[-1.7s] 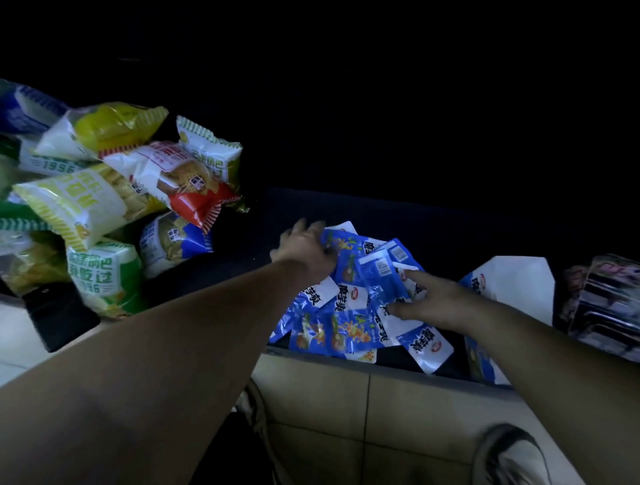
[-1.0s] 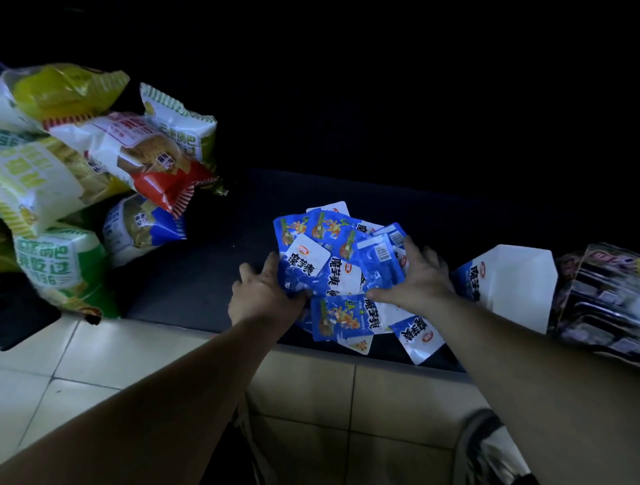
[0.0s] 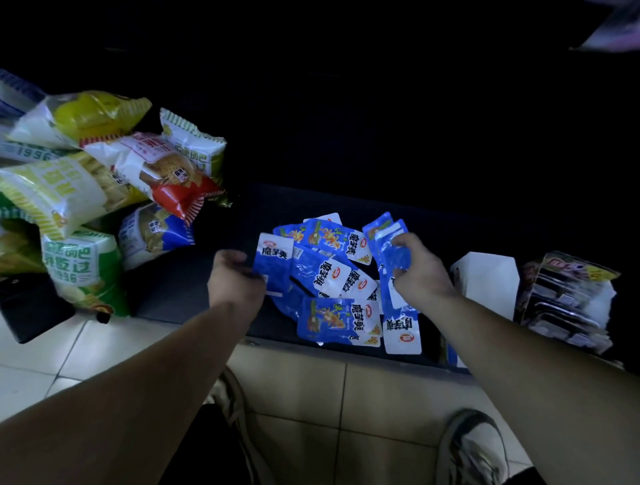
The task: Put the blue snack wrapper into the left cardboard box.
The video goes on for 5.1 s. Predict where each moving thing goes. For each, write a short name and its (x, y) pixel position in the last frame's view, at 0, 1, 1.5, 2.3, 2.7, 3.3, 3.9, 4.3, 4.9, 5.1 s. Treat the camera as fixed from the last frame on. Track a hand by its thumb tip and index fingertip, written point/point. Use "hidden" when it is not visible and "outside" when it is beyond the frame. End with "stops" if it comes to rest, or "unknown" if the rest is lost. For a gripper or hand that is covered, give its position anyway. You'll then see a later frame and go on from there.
bunch of blue snack packets: (388, 255) (363, 300) (369, 326) (381, 303) (373, 277) (369, 275) (363, 270) (380, 260) (521, 256) (512, 260)
left hand: (260, 276)/(247, 260) (292, 270)/(299, 262) (352, 331)/(351, 323) (360, 310)/(365, 303) (325, 286)/(313, 263) (323, 283)/(320, 261) (354, 280)/(348, 256) (366, 266)/(376, 250) (476, 273)/(504, 251) (469, 276)/(500, 253)
right hand: (401, 270)/(392, 242) (382, 278)/(378, 268) (374, 300)/(376, 275) (378, 304)/(392, 299) (386, 288)/(383, 263) (370, 281)/(379, 270) (356, 283)/(358, 258) (380, 267)/(386, 250) (517, 273)/(535, 256) (514, 275)/(533, 263)

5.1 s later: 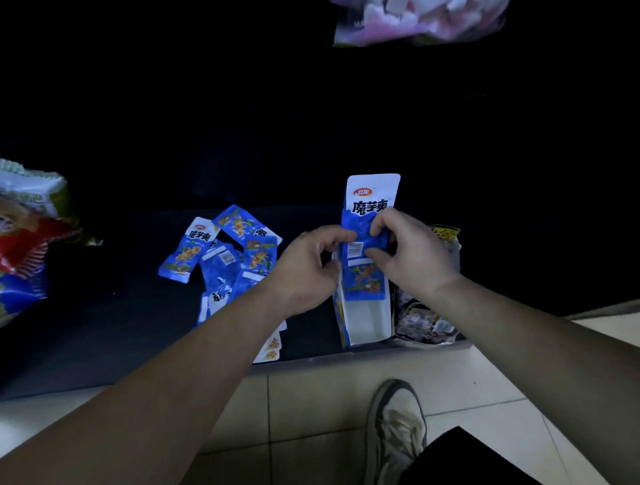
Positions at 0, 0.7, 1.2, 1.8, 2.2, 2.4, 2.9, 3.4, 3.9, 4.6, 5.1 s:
blue and white cardboard box: (363, 302) (352, 290) (350, 289) (335, 298) (338, 294) (332, 301) stops
bunch of blue snack packets: (366, 238) (358, 269) (345, 274) (339, 268) (360, 261) (353, 243) (353, 246) (356, 235) (343, 233) (319, 205) (325, 211)
left hand: (334, 262)/(354, 234) (333, 266)/(349, 256) (331, 303)/(332, 287) (303, 321)/(311, 292) (326, 299)/(318, 270) (340, 280)/(333, 264) (346, 268)/(326, 254) (338, 249)/(335, 243) (315, 248)/(301, 238) (278, 221)/(245, 212) (282, 221)/(271, 218)
right hand: (372, 251)/(381, 237) (379, 281)/(370, 258) (361, 262)/(350, 233) (355, 229)/(346, 225) (373, 218)/(366, 210) (367, 200)/(365, 191) (364, 212)/(361, 206) (376, 213)/(362, 179) (362, 223)/(351, 212) (347, 220)/(342, 191) (350, 226)/(337, 204)

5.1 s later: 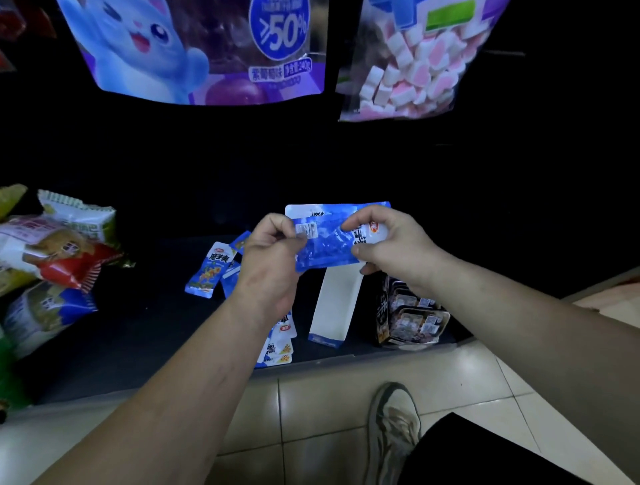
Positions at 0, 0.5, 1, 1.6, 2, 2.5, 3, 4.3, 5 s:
bunch of blue snack packets: (335, 235) (350, 262) (351, 268) (338, 276) (340, 269) stops
bunch of blue snack packets: (277, 338) (277, 338) (277, 338) (277, 338) (277, 338) (246, 314) (232, 314) (229, 289) (238, 303)
left hand: (304, 243)/(300, 240) (319, 300)/(334, 287) (329, 329)/(325, 305) (331, 329)/(332, 306) (333, 321)/(335, 299) (245, 337)/(232, 329) (220, 334)/(217, 322) (225, 317)/(224, 297) (254, 322)/(237, 286)
right hand: (354, 245)/(344, 229) (375, 258)/(352, 249) (367, 255)/(343, 250) (361, 270)/(337, 264) (379, 264)/(359, 249) (270, 319)/(273, 302) (253, 336)/(246, 282) (243, 313)/(271, 264) (257, 314)/(253, 282)

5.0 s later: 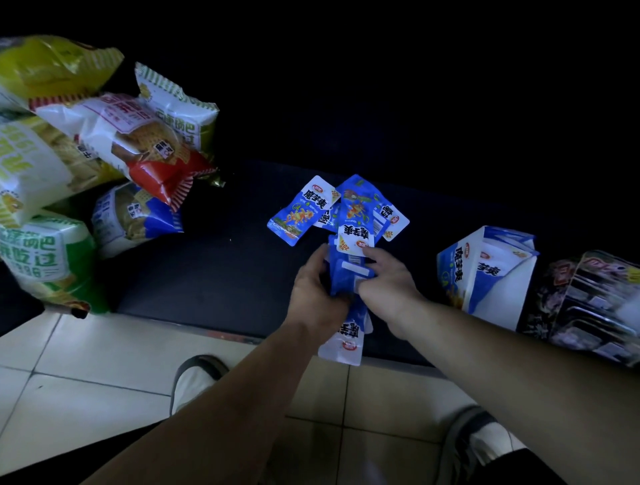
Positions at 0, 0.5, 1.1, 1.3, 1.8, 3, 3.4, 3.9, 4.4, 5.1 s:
bunch of blue snack packets: (350, 275) (349, 277) (523, 304) (560, 260) (550, 260) (500, 284) stops
bunch of blue snack packets: (335, 208) (335, 208) (335, 208) (335, 208) (335, 208) (335, 208) (349, 219) (340, 262) (338, 281) (345, 280)
left hand: (353, 298)/(342, 247) (344, 265)/(324, 224) (501, 308)/(514, 282) (513, 284)/(543, 265) (488, 287)/(524, 257) (329, 261)/(338, 239) (355, 263)/(344, 210) (319, 288)/(327, 257) (321, 270)/(317, 214) (305, 233)/(300, 231)
right hand: (358, 287)/(358, 245) (356, 276)/(363, 229) (523, 314)/(528, 275) (547, 282)/(560, 253) (527, 281)/(549, 264) (391, 264)/(389, 239) (365, 251)/(373, 184) (340, 288)/(365, 241) (344, 335)/(369, 262) (375, 295)/(405, 244)

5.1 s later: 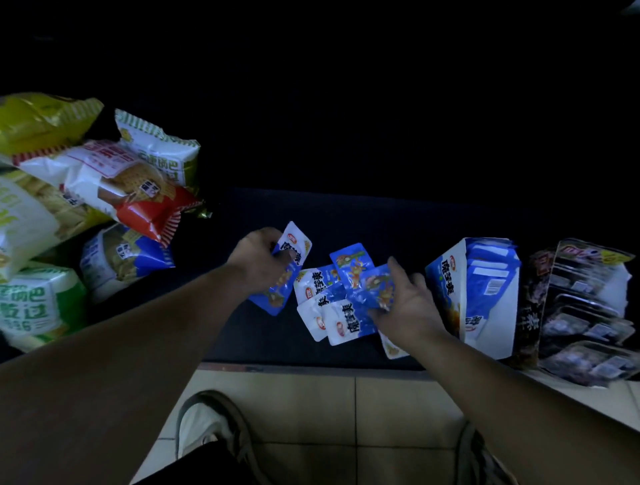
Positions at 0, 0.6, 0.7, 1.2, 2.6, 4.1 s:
bunch of blue snack packets: (340, 295) (363, 292) (363, 287) (361, 288) outside (544, 273)
left hand: (296, 253)/(291, 252) (347, 326)/(338, 270) (349, 319)/(334, 269) (344, 290)/(342, 265) outside (490, 327)/(533, 288)
right hand: (371, 306)/(394, 253) (389, 259)/(395, 255) (396, 248)/(397, 253) (376, 266)/(380, 266) outside (530, 315)/(554, 294)

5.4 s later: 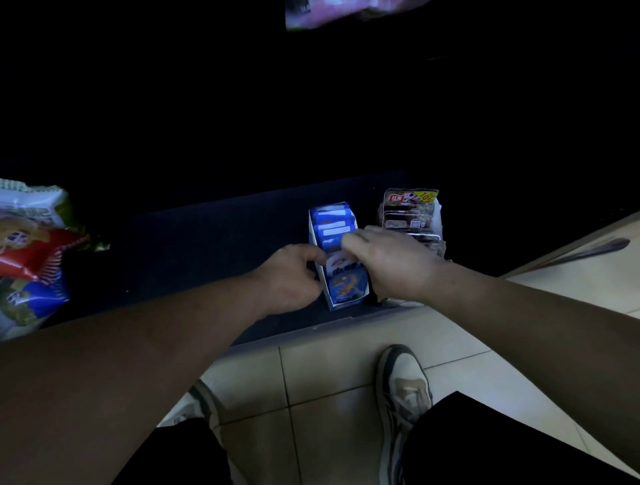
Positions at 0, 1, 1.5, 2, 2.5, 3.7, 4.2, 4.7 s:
blue and white cardboard box: (339, 257) (334, 262) (343, 254) (338, 269) (337, 272) (334, 268) stops
bunch of blue snack packets: (346, 275) (340, 259) stops
single blue snack wrapper: hidden (346, 283) (346, 283) (346, 283) (337, 290) (363, 260) (336, 284) (331, 287)
left hand: (316, 282)/(328, 264) (339, 323)/(350, 286) (364, 326)/(374, 270) (335, 337)/(348, 305) (329, 277)/(335, 265) (316, 295)/(325, 291) (305, 269)/(322, 248) (313, 281)/(332, 253)
right hand: (372, 275)/(353, 256) (383, 295)/(380, 273) (385, 319)/(389, 275) (397, 326)/(400, 284) (364, 296)/(357, 275) (380, 246)/(383, 239) (346, 267)/(343, 263) (342, 294)/(337, 300)

